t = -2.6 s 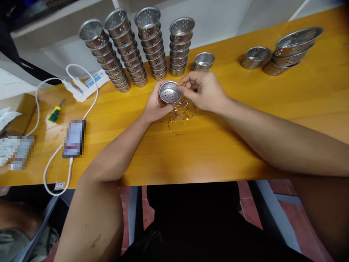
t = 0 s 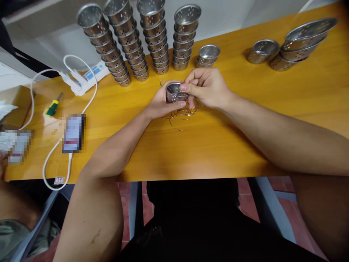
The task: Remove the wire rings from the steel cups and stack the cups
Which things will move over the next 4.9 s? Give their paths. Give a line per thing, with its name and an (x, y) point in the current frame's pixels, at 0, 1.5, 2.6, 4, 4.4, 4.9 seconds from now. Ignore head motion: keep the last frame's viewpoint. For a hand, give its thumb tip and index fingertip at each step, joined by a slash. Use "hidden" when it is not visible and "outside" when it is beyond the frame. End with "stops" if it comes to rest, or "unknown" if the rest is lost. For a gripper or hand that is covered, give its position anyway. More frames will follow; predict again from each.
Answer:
perforated steel cup: (176, 93) (175, 87) (172, 91) (172, 83) (175, 85) (194, 85)
left hand: (181, 108)/(182, 85) (180, 102)/(176, 73) (178, 104)/(176, 81) (177, 96)/(167, 66) (178, 102)/(170, 69) (181, 110)/(179, 77)
right hand: (173, 92)/(186, 88) (174, 102)/(180, 84) (176, 100)/(174, 95) (175, 107)/(175, 87) (174, 111)/(170, 94) (191, 105)/(188, 72)

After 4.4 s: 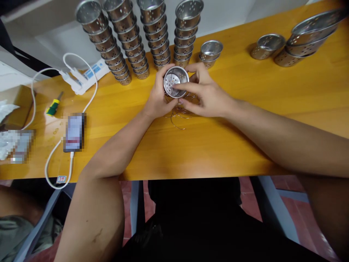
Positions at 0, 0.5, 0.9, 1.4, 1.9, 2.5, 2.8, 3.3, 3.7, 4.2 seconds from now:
perforated steel cup: (176, 82) (196, 82) (213, 76) (236, 67) (260, 59) stops
perforated steel cup: (208, 60) (208, 60) (208, 60) (208, 60) (208, 60) (216, 56) (210, 64) (211, 67) (212, 66) (217, 56)
perforated steel cup: (210, 50) (210, 50) (210, 50) (210, 50) (212, 52) (221, 47) (214, 53) (214, 57) (215, 60) (222, 50)
left hand: (180, 100)/(171, 66) (182, 108)/(180, 74) (179, 99)/(178, 74) (178, 97)/(176, 78) (177, 96)/(175, 79) (176, 96)/(175, 79) (176, 96)/(175, 79) (178, 96)/(175, 80) (177, 95)/(175, 81) (177, 96)/(175, 84)
right hand: (176, 109)/(171, 92) (193, 103)/(189, 69) unknown

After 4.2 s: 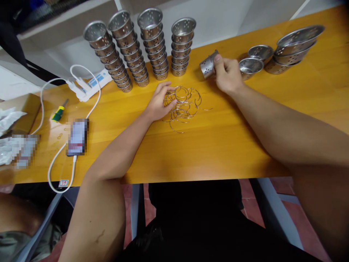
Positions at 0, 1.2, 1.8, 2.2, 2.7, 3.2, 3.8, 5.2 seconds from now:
perforated steel cup: (208, 68) (174, 88) (161, 85) (165, 86) (165, 86) (175, 96) (179, 100) (166, 91)
perforated steel cup: (214, 61) (181, 80) (205, 74) stops
thin curved wire ring: hidden hidden hidden hidden (187, 98) (191, 79) (182, 87) (172, 81)
left hand: (176, 102)/(174, 90) (177, 101)/(175, 82) (168, 95)/(157, 75) (171, 96)/(161, 75) (170, 96)/(161, 74) (174, 108)/(178, 88) (181, 117)/(182, 91) (173, 101)/(165, 78)
right hand: (211, 54)/(213, 73) (182, 80)/(184, 94) (202, 79)/(203, 75) (184, 105)/(181, 106) (188, 98)/(188, 101) (192, 82)/(195, 82) (182, 93)/(179, 96) (166, 86)/(169, 85)

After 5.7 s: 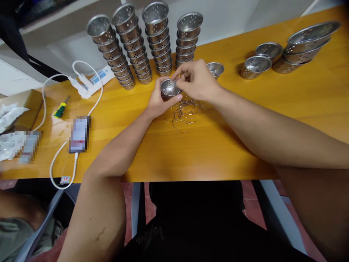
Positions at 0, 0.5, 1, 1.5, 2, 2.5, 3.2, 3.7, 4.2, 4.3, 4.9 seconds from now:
perforated steel cup: (170, 90) (166, 92) (166, 92) (165, 93) (165, 89) (163, 87) (213, 53) (226, 69) (235, 80) stops
perforated steel cup: (215, 71) (215, 71) (215, 71) (215, 71) (215, 71) (215, 71) (215, 71) (215, 71) (210, 72) (204, 75) (168, 88)
thin curved wire ring: (174, 81) (173, 89) (173, 90) (173, 90) (172, 84) hidden hidden hidden hidden hidden hidden
left hand: (176, 100)/(170, 78) (176, 101)/(172, 82) (176, 101)/(172, 81) (179, 98)/(173, 81) (177, 96)/(169, 74) (175, 94)/(164, 71) (179, 99)/(173, 73) (173, 95)/(169, 75) (172, 96)/(168, 74) (172, 96)/(167, 74) (177, 99)/(170, 74)
right hand: (171, 87)/(171, 84) (167, 96)/(177, 87) (174, 96)/(178, 90) (170, 97)/(177, 90) (166, 95)/(172, 80) (168, 96)/(171, 95) (212, 72)/(215, 43) unknown

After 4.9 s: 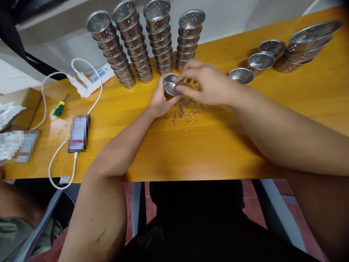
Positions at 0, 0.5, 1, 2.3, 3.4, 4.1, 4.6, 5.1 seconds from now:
perforated steel cup: (172, 86) (170, 86) (171, 87) (171, 88) (170, 86) (177, 97) (171, 92) (172, 89)
thin curved wire ring: hidden hidden (188, 98) (196, 76) (191, 74) (184, 84) (187, 69) (180, 78)
left hand: (178, 98)/(171, 73) (178, 94)/(171, 69) (179, 94)/(172, 71) (177, 95)/(170, 71) (179, 93)/(172, 70) (183, 110)/(182, 89) (184, 98)/(176, 75) (179, 96)/(174, 74)
right hand: (175, 91)/(172, 91) (197, 98)/(194, 100) (192, 99)/(188, 101) (190, 75)/(186, 74) (193, 75)/(186, 77) (179, 93)/(184, 91) (181, 77)/(190, 74) (172, 85)/(179, 85)

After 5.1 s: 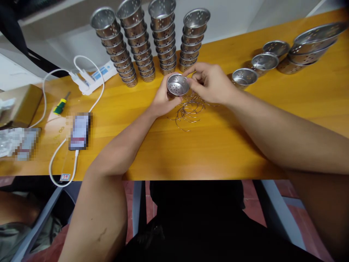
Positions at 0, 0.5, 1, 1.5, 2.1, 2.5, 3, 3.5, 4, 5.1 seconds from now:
thin curved wire ring: (184, 76) (183, 80) (183, 77) (184, 80) (184, 78) (184, 78) (184, 79) (184, 79) (185, 79) (183, 91)
left hand: (181, 95)/(177, 72) (183, 102)/(178, 79) (180, 96)/(178, 73) (184, 101)/(180, 77) (183, 99)/(179, 76) (182, 99)/(178, 76) (184, 99)/(179, 79) (186, 97)/(182, 77) (184, 98)/(181, 76) (184, 101)/(184, 84)
right hand: (175, 84)/(182, 83) (175, 85)/(182, 85) (176, 85)/(182, 83) (175, 88)/(182, 84) (176, 86)/(184, 85) (178, 86)/(183, 83) (180, 87)/(184, 86) (177, 87)/(185, 86) (176, 86)/(183, 85) (181, 100)/(187, 91)

